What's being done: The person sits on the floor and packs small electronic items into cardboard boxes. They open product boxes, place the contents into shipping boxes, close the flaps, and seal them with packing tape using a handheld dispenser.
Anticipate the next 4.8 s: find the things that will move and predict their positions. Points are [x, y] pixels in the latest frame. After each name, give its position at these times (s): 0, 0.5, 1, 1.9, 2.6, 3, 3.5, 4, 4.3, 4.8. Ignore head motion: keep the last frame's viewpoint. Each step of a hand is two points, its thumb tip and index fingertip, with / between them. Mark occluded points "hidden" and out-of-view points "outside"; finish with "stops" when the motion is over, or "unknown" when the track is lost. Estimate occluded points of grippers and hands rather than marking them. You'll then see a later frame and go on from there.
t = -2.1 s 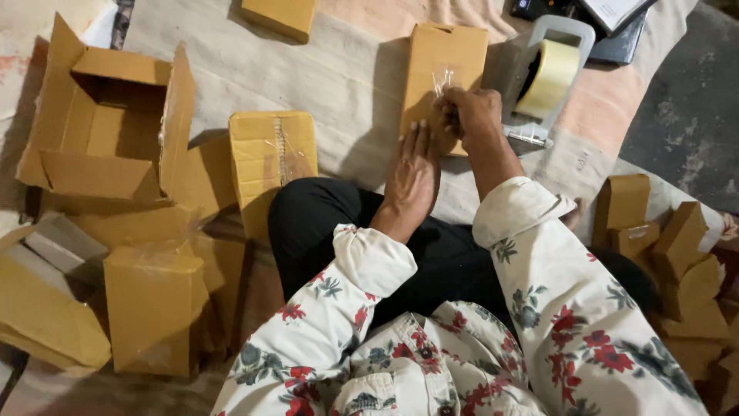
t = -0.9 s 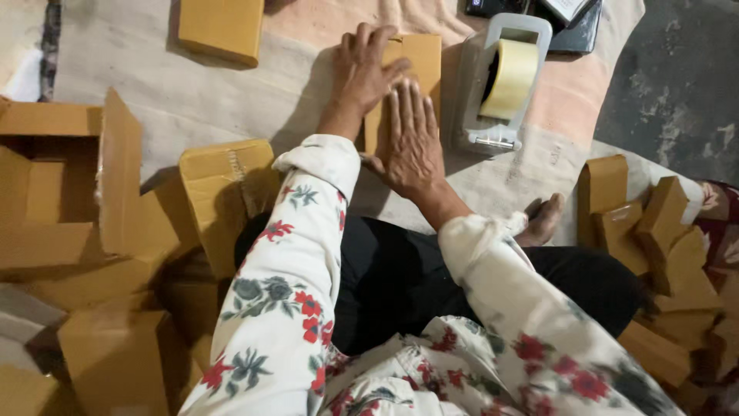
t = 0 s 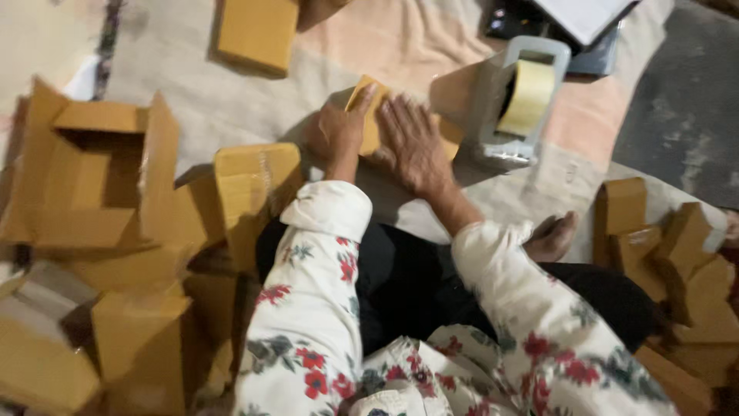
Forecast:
small taped brown cardboard box: [404, 125] [387, 129] [388, 110] [388, 107] [400, 82] [404, 72] [390, 82] [396, 78] stops
left hand: [385, 91]/[349, 108] [385, 91]/[349, 75] [379, 75]/[349, 66] [389, 88]/[363, 62] [380, 109]/[374, 72] [379, 58]/[366, 24] [365, 44]/[342, 31] [360, 91]/[328, 81] [351, 61]/[332, 73] [365, 61]/[346, 82]
right hand: [379, 147]/[393, 102] [391, 110]/[435, 83] [406, 76]/[428, 78] [395, 95]/[416, 71] [409, 113]/[419, 73] [389, 55]/[413, 25] [421, 60]/[450, 45] [371, 117]/[409, 80] [375, 114]/[413, 72] [395, 53]/[414, 15]

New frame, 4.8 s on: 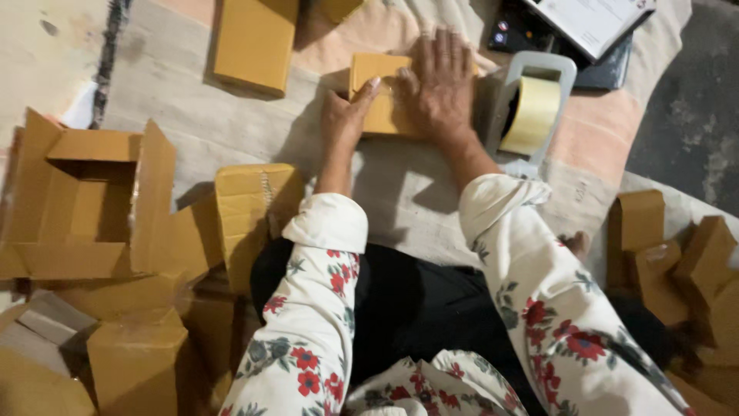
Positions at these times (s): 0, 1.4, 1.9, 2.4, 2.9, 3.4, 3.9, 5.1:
small taped brown cardboard box: [409, 97] [447, 115] hidden hidden hidden hidden hidden hidden
narrow brown cardboard box with end flap: [255, 42] [255, 42] [255, 42] [255, 42] [284, 32] [378, 119] [309, 85] [308, 153]
black ULTRA smartwatch box lid: hidden [597, 3] [597, 3] [597, 3] [597, 3] [597, 3] [597, 5] [447, 178]
white smartwatch box tray with contents: [593, 18] [593, 18] [593, 18] [593, 18] [593, 18] [593, 18] [608, 3] [449, 190]
left hand: [375, 83]/[354, 101] [412, 183]/[403, 168] [431, 336]/[426, 314] [293, 118]/[260, 96] [318, 95]/[254, 36] [381, 171]/[338, 108] [371, 100]/[346, 50] [432, 183]/[419, 149]
right hand: [405, 75]/[426, 35] [433, 198]/[443, 174] unknown

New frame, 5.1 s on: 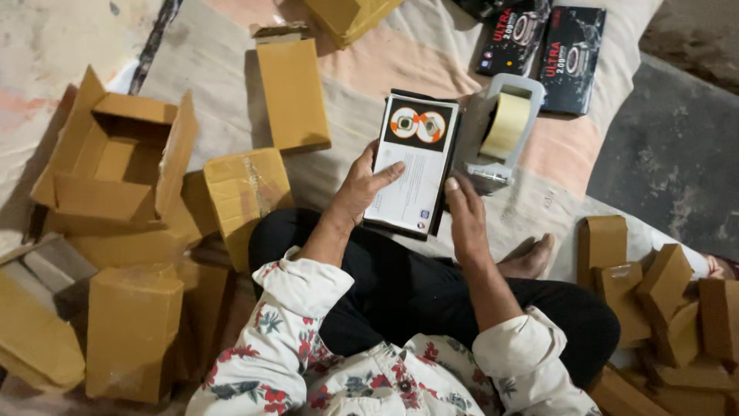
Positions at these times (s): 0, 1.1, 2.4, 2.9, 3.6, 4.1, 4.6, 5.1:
black ULTRA smartwatch box lid: [416, 164] [398, 155] [307, 120] [312, 125] stops
white smartwatch box tray with contents: [410, 164] hidden [387, 156] [388, 157] [419, 143] [410, 150] [415, 150] [418, 137]
left hand: [402, 167]/[396, 142] [375, 151]/[401, 147] [287, 113]/[262, 111] [363, 190]/[360, 192] [362, 122]/[363, 143] [373, 119]/[354, 129] [399, 135]/[381, 106] [365, 121]/[369, 119]
right hand: [448, 186]/[453, 171] [420, 187]/[434, 164] [401, 196]/[411, 193] [401, 189]/[410, 194] [423, 183]/[417, 174] [435, 181]/[436, 171] [436, 180]/[435, 172] [440, 176]/[438, 171]

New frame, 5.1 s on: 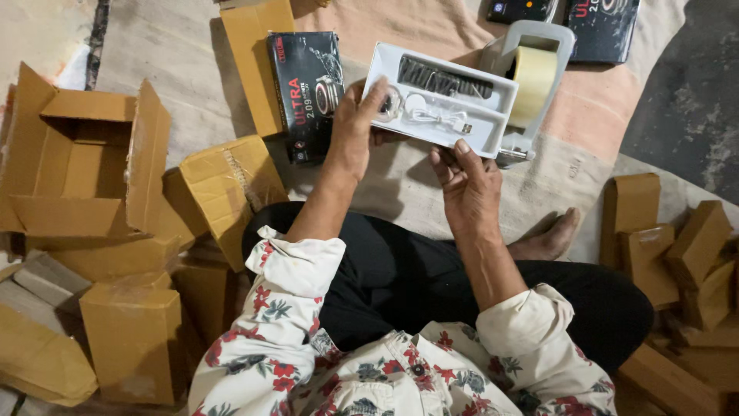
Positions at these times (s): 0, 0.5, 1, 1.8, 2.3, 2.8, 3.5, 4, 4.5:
black ULTRA smartwatch box lid: [308, 96] [308, 96] [308, 96] [316, 93] [338, 106] [339, 100] [432, 95] [432, 129] [417, 135]
white smartwatch box tray with contents: [439, 101] [422, 170] [414, 145] [459, 114] [456, 109] [451, 109] [419, 147] hidden hidden
left hand: [375, 83]/[379, 77] [408, 104]/[414, 102] [405, 103]/[415, 84] [349, 110]/[283, 55] [341, 121]/[316, 59] [346, 115]/[321, 53] [421, 137]/[431, 60] [407, 196]/[445, 98] [389, 186]/[453, 110]
right hand: [463, 145]/[460, 139] [456, 174]/[457, 170] [439, 164]/[428, 163] [457, 150]/[462, 137] [453, 146]/[455, 136] [450, 146]/[451, 140] [426, 166]/[428, 153] [441, 155]/[441, 142] [476, 142]/[479, 109]

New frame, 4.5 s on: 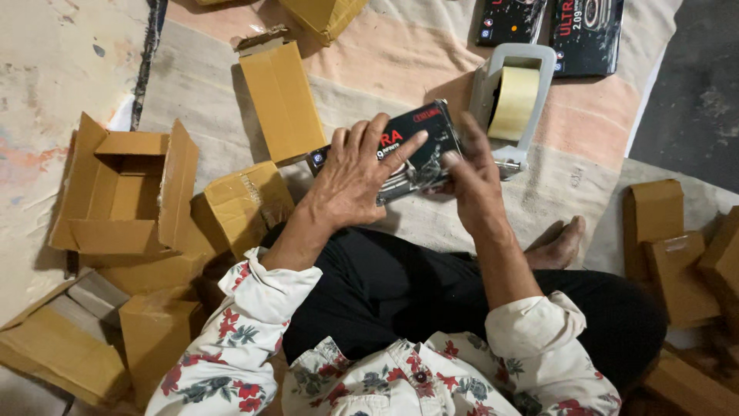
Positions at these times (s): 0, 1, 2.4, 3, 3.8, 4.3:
narrow brown cardboard box with end flap: [283, 101] [283, 101] [317, 138] [334, 167] [371, 190] [361, 197]
black ULTRA smartwatch box lid: [390, 154] [402, 137] [462, 130] [473, 127] [485, 116] [439, 137]
left hand: [381, 203]/[424, 128] [356, 135]/[340, 123] [299, 76]/[272, 72] [321, 104]/[310, 76] [357, 138]/[369, 113] [357, 129]/[370, 119]
right hand: [453, 155]/[456, 123] [446, 163]/[481, 121] [498, 151]/[539, 124] [505, 152]/[548, 128] [504, 152]/[572, 131] [475, 159]/[537, 126]

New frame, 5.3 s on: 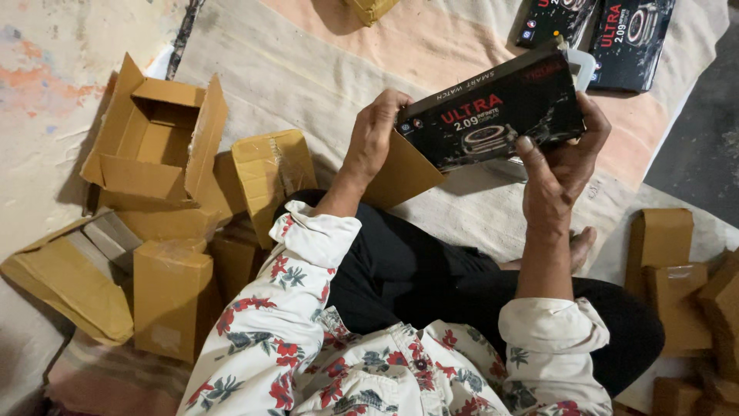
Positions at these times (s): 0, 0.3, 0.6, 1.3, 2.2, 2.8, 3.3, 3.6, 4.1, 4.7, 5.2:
narrow brown cardboard box with end flap: [398, 169] [399, 171] [402, 173] [405, 170] [421, 149] [425, 153] [420, 153] [423, 158] [414, 169] stops
black ULTRA smartwatch box lid: [491, 112] [491, 114] [505, 110] [509, 109] [526, 83] [534, 81] [521, 86] [514, 83] [491, 93] [439, 128] hidden
left hand: [393, 96]/[410, 109] [403, 110]/[412, 110] [411, 115]/[416, 119] [405, 116]/[413, 124] [424, 131]/[415, 94] [428, 131]/[431, 93] [422, 127]/[422, 100] [424, 128]/[422, 107] [415, 136]/[414, 107] [415, 133]/[418, 92] [420, 152]/[419, 124]
right hand: [523, 143]/[585, 103] [523, 144]/[580, 102] [530, 138]/[586, 91] [535, 136]/[590, 99] [546, 123]/[612, 80] [583, 100]/[641, 51] [569, 95]/[623, 41] [564, 91]/[596, 59] [514, 95]/[549, 42] [440, 163]/[459, 118] [437, 174]/[445, 144]

